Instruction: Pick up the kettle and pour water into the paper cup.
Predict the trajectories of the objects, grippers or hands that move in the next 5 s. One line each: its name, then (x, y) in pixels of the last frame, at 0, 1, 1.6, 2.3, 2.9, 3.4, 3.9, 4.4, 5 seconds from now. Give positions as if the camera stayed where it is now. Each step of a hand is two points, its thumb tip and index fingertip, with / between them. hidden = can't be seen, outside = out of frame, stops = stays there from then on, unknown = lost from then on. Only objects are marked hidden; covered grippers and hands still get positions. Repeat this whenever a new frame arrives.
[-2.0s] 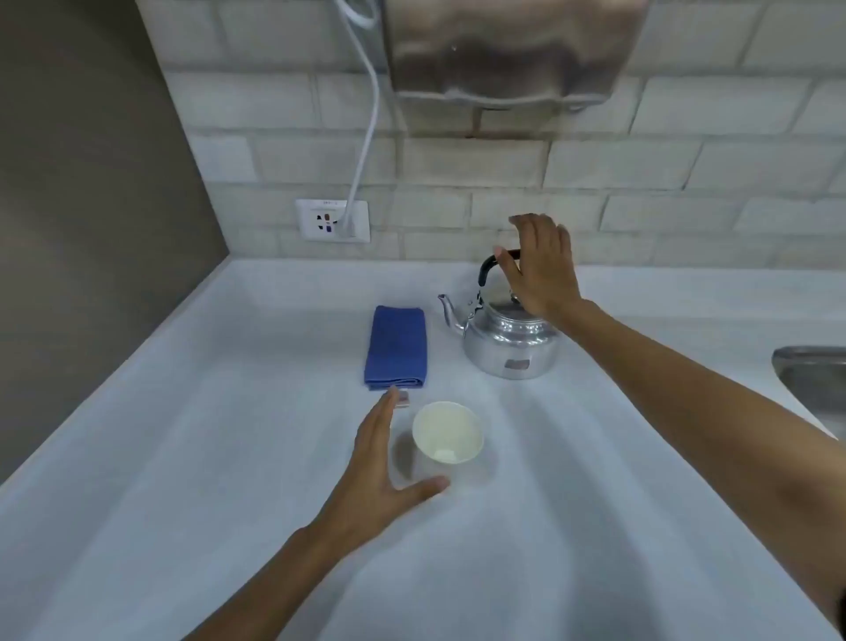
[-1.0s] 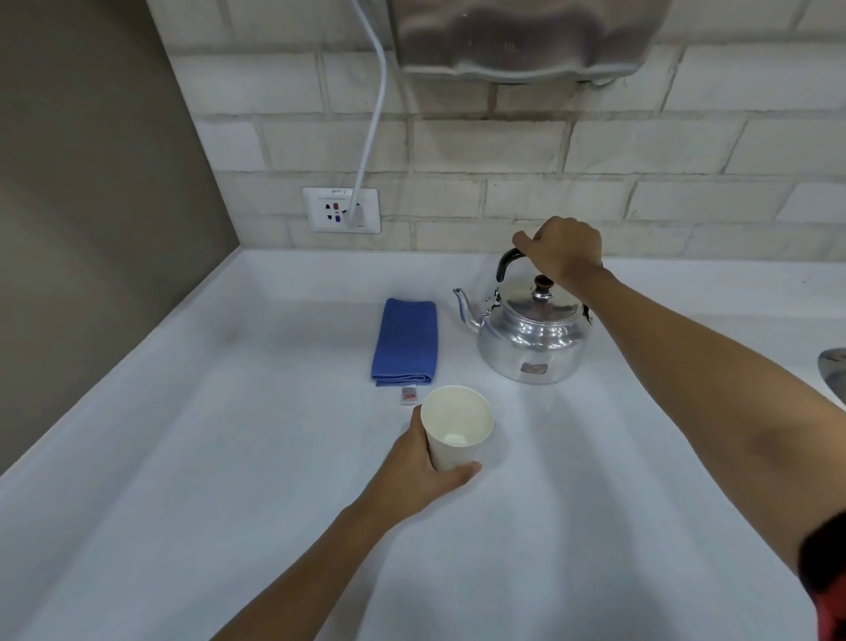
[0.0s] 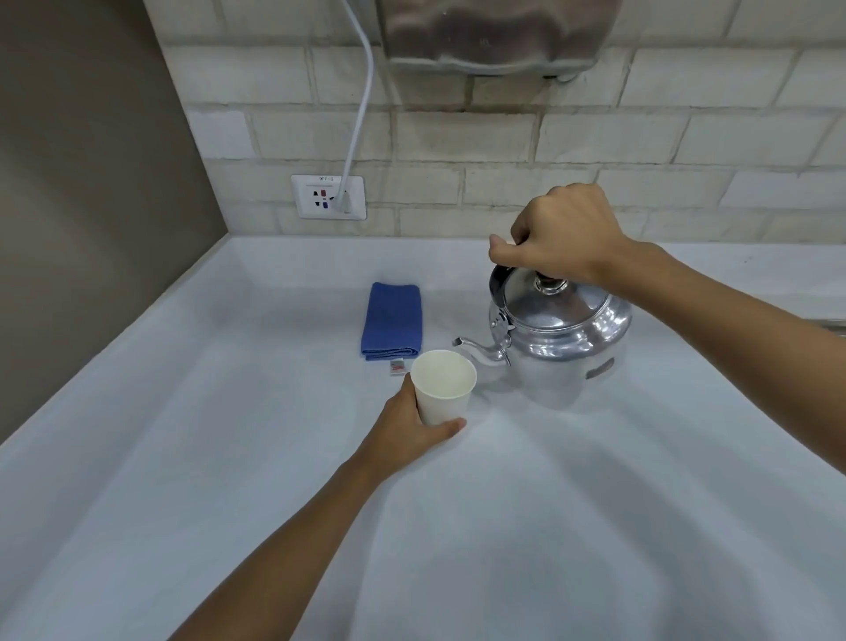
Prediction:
silver kettle with black handle: (559, 330) (565, 320) (567, 312) (576, 308) (582, 307) (584, 308) (586, 304) stops
right hand: (499, 238)/(547, 252) (486, 238)/(542, 240) (482, 232)/(538, 235) (485, 230)/(545, 232) (491, 226)/(548, 231) stops

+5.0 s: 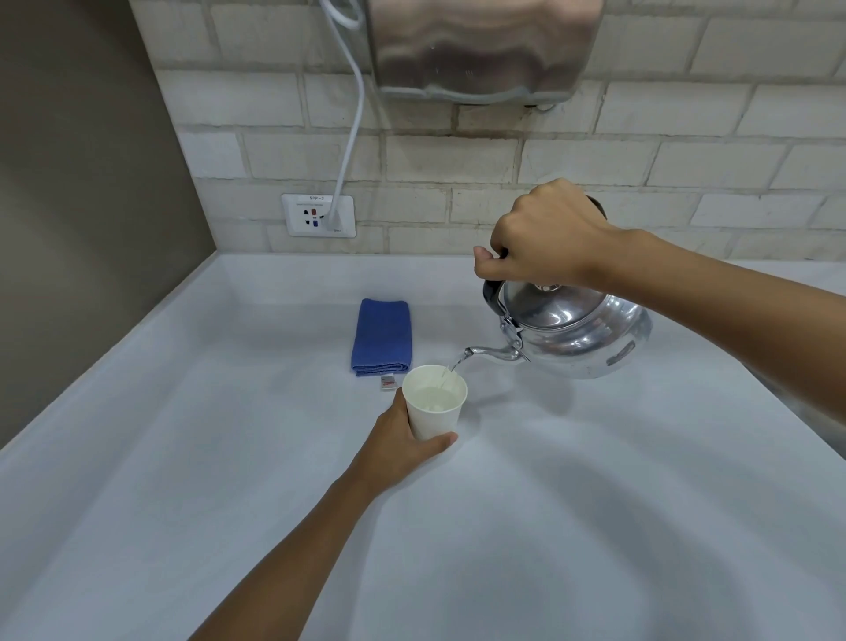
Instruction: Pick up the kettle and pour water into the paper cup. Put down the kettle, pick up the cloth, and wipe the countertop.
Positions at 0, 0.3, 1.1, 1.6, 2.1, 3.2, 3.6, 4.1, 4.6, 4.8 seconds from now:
silver kettle with black handle: (575, 319) (574, 318) (557, 327) (546, 347) (504, 322) (496, 316) stops
folded blue cloth: (382, 337) (382, 337) (382, 337) (382, 337) (382, 337) (386, 332) (398, 341) (359, 394) (361, 439) (316, 449)
left hand: (459, 433)/(429, 380) (458, 435)/(428, 381) (459, 434)/(429, 382) (460, 435)/(430, 383) (459, 435)/(430, 385) (373, 335)/(359, 312) (410, 325)/(400, 307) (377, 385)/(394, 358) (380, 421)/(373, 383) (331, 428)/(320, 390)
right hand: (481, 243)/(537, 247) (480, 241)/(534, 245) (473, 252)/(525, 256) (508, 252)/(549, 275) (491, 235)/(516, 253) (497, 397)/(517, 372) (497, 397)/(515, 368) (494, 401)/(515, 371) stops

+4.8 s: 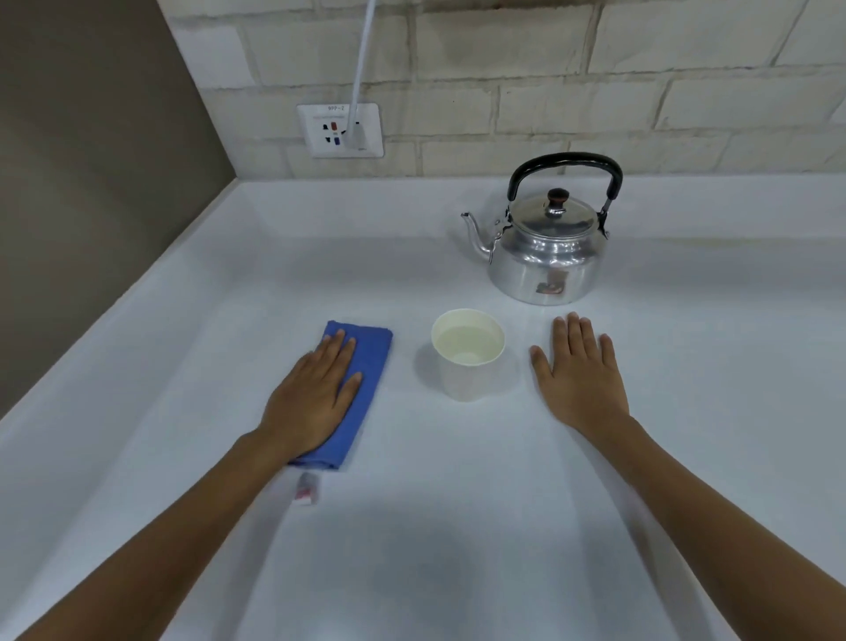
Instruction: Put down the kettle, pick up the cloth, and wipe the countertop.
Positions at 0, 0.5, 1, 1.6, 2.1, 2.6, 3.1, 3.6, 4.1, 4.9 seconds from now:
folded blue cloth: (342, 393) (343, 474) (378, 494) (489, 512) (489, 512) (635, 431) (569, 391) (558, 387) (565, 436) (532, 503)
left hand: (357, 372)/(346, 332) (356, 442)/(339, 390) (389, 456)/(364, 402) (489, 460)/(454, 401) (383, 400)/(355, 363) stops
right hand: (537, 350)/(565, 317) (539, 351)/(565, 320) (541, 350)/(567, 318) (548, 353)/(571, 321) (442, 470)/(471, 412) (603, 389)/(631, 354) (534, 366)/(527, 324) (520, 373)/(502, 333) (534, 407)/(537, 360) (493, 450)/(504, 396)

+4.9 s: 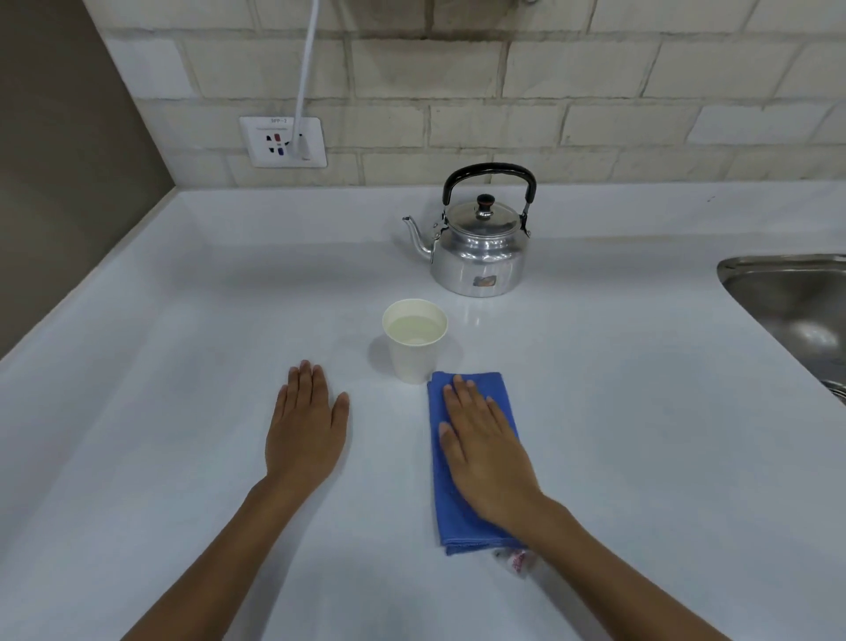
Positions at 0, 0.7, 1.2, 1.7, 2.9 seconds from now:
folded blue cloth: (477, 459) (468, 465) (319, 425) (323, 382) (356, 282)
left hand: (337, 392)/(309, 361) (502, 451)/(481, 399) (343, 401)/(328, 359) (345, 366)/(335, 329) (375, 271)/(375, 249)
right hand: (443, 420)/(449, 373) (510, 340)/(515, 314) stops

